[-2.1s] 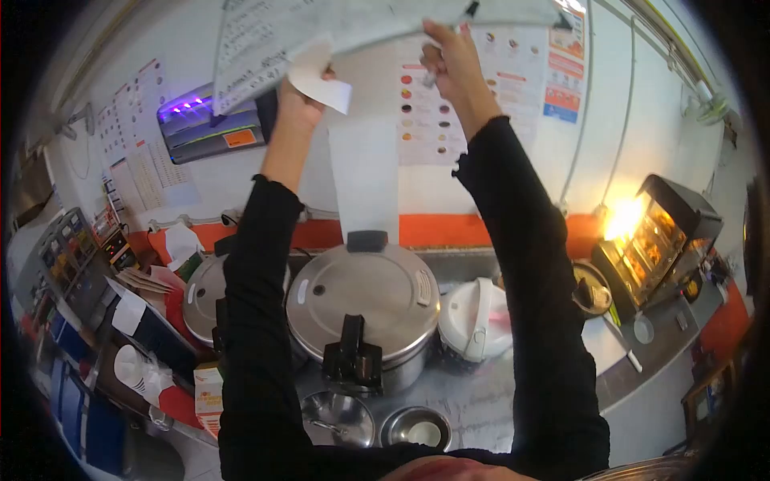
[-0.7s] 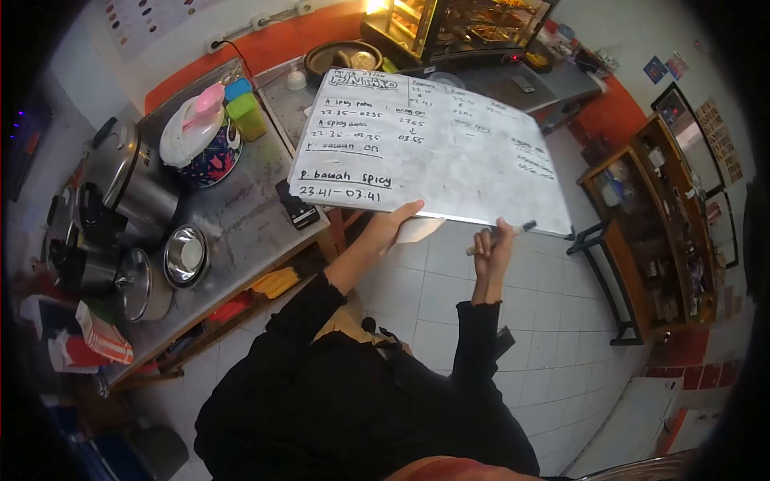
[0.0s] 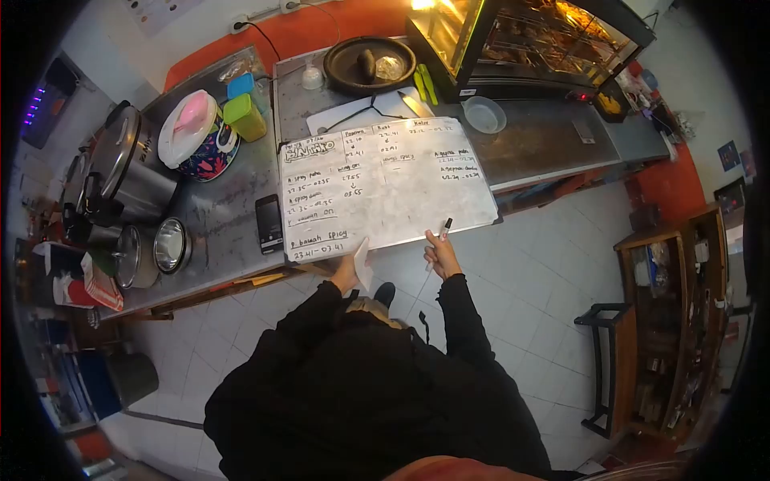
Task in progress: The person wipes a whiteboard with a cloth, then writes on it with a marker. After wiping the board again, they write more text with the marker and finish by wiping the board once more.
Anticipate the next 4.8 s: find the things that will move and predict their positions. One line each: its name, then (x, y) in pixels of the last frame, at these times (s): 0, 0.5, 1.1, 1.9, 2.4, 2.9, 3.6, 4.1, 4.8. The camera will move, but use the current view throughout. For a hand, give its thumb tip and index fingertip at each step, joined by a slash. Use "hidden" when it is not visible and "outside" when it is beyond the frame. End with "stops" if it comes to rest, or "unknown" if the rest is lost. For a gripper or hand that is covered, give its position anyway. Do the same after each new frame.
white marker with black cap: (439, 243) (459, 237) (502, 150) stops
white wiping tissue: (362, 263) (379, 254) (392, 260) (375, 240) (356, 199) (326, 197) (301, 207) (294, 212) (368, 191)
left hand: (362, 239)/(367, 237) (366, 230)/(373, 233) (370, 262)/(376, 253) (359, 235)/(367, 234) (310, 256)/(306, 256) (299, 255)/(302, 257) stops
right hand: (427, 229)/(437, 234) (451, 231)/(450, 233) (503, 152)/(506, 143) (360, 224)/(359, 224) (366, 210)/(357, 198) (334, 202)/(327, 198) (311, 208)/(303, 206) (300, 214)/(297, 212) (371, 194)/(367, 192)

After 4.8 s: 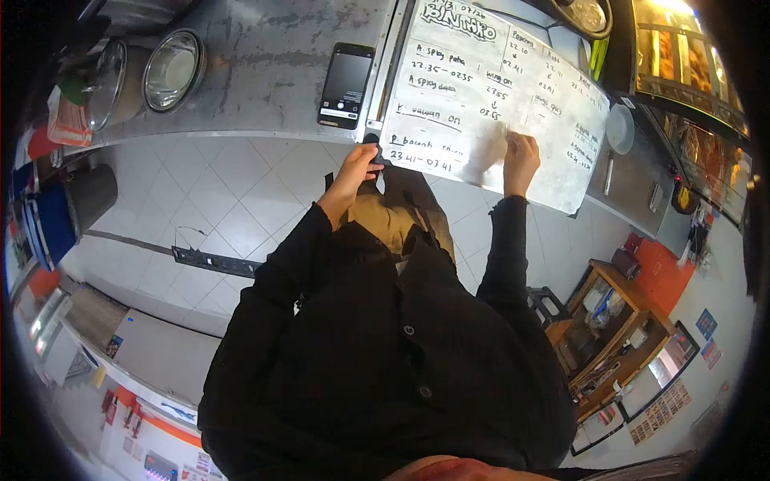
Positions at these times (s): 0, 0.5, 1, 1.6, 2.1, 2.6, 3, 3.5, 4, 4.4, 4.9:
white wiping tissue: (508, 132) (514, 130) (497, 111) (497, 105) (471, 104) (449, 98) (458, 98) (501, 95) (469, 76) (471, 73) (426, 62)
right hand: (509, 138)/(506, 133) (505, 139)/(508, 127) (493, 122)/(493, 109) (496, 115)/(493, 103) (471, 119)/(465, 105) (452, 110)/(445, 101) (456, 111)/(452, 104) (501, 104)/(499, 96) (466, 88)/(462, 79) (470, 84)/(462, 74) (435, 76)/(423, 65)

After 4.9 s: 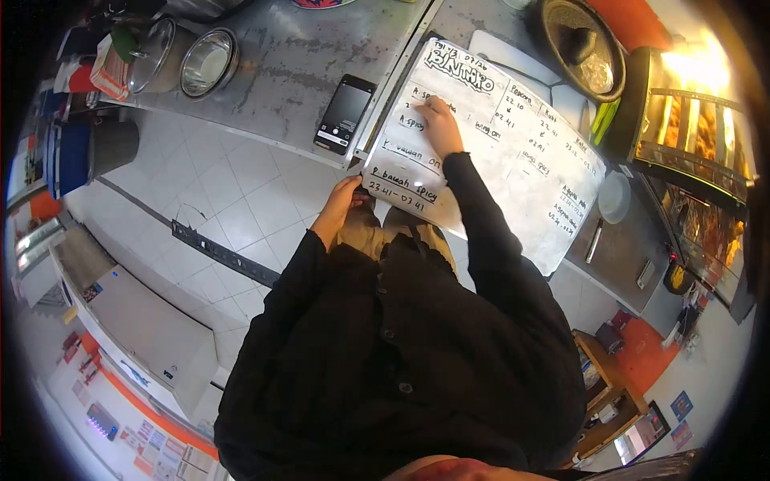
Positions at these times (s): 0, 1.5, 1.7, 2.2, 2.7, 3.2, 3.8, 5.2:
white wiping tissue: (420, 105) (459, 48) (454, 48) (457, 48) (471, 47) (525, 128) (506, 117) (511, 101)
right hand: (426, 119)/(416, 108) (461, 53)/(459, 53) (460, 54)/(457, 55) (462, 53)/(459, 54) (477, 51)/(472, 49) (522, 131)/(521, 127) (510, 122)/(506, 117) (512, 109)/(508, 102)

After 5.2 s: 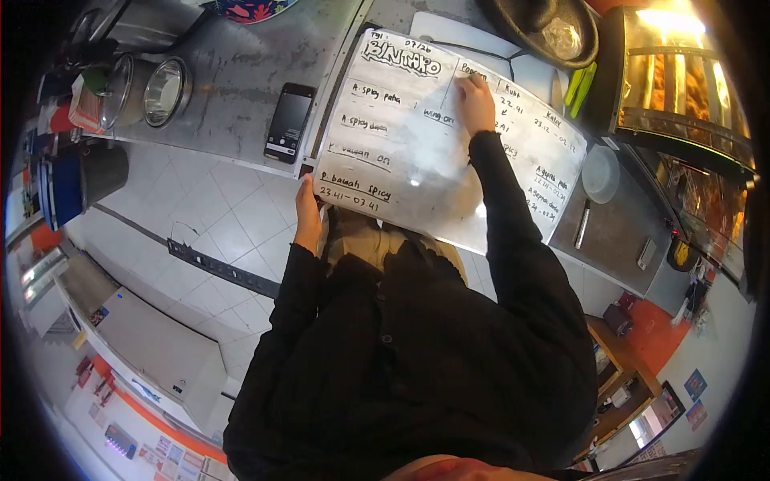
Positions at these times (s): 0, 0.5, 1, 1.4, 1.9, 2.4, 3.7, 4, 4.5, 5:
whiteboard with handwritten notes: (452, 138) (453, 138) (454, 138) (455, 139) (454, 141) (457, 149) (486, 176) (483, 166) (469, 153) (468, 150)
white wiping tissue: (461, 81) (467, 84) (459, 94) (478, 90) (474, 82) (470, 110) (517, 254) (521, 227) (527, 119) (516, 106)
left hand: (305, 174)/(321, 174) (305, 175)/(322, 174) (306, 175)/(320, 173) (306, 174)/(320, 172) (305, 174)/(321, 173) (306, 173)/(320, 173) (446, 213)/(460, 198) (441, 212)/(456, 196) stops
right hand: (463, 90)/(459, 83) (469, 92)/(463, 85) (459, 103)/(454, 97) (477, 97)/(473, 91) (474, 89)/(471, 85) (474, 118)/(468, 113) (530, 248)/(526, 237) (531, 219)/(529, 209) (524, 121)/(526, 118) (516, 112)/(515, 109)

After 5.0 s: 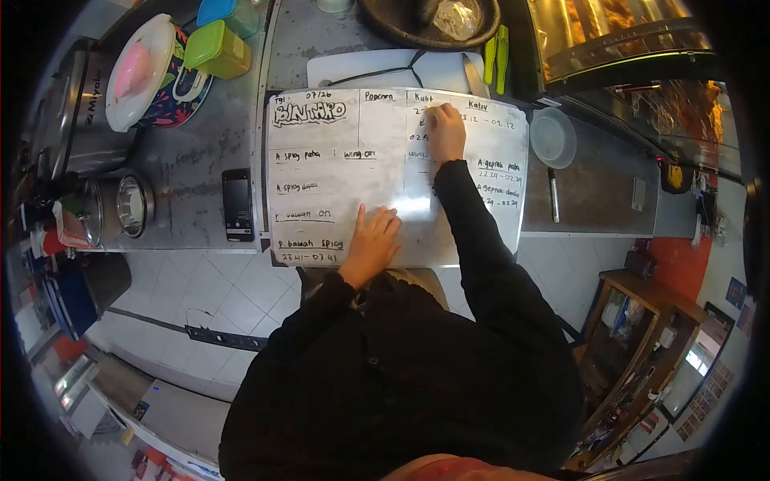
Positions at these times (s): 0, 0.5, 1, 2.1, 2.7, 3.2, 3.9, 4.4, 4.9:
white wiping tissue: (430, 112) (418, 115) (427, 115) (421, 135) (426, 134) (438, 132) (437, 108) (507, 129) (503, 122)
right hand: (432, 118)/(430, 115) (421, 120)/(419, 118) (424, 119)/(422, 118) (424, 141)/(423, 140) (432, 140)/(429, 138) (442, 135)/(439, 133) (438, 114)/(435, 115) (505, 127)/(507, 127) (501, 123)/(501, 122)

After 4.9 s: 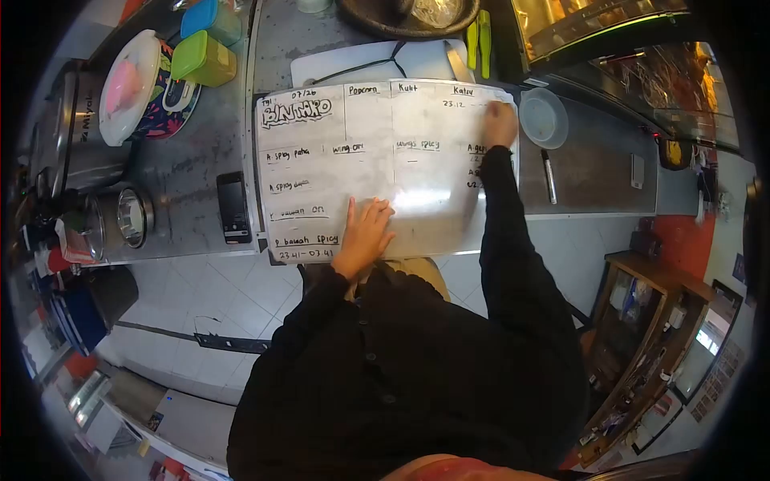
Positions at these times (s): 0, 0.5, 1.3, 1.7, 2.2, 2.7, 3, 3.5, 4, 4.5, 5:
white wiping tissue: (491, 106) (452, 107) (449, 108) (446, 118) (500, 202) (513, 166) (512, 161) (500, 164) (506, 164) (488, 158) (472, 157)
right hand: (488, 107)/(488, 106) (457, 111)/(455, 110) (448, 111)/(447, 110) (451, 123)/(449, 124) (500, 208)/(500, 202) (514, 167)/(514, 165) (512, 166)/(512, 161) (501, 169)/(500, 164) (503, 165)/(502, 163) (486, 164)/(485, 160) (472, 164)/(471, 160)

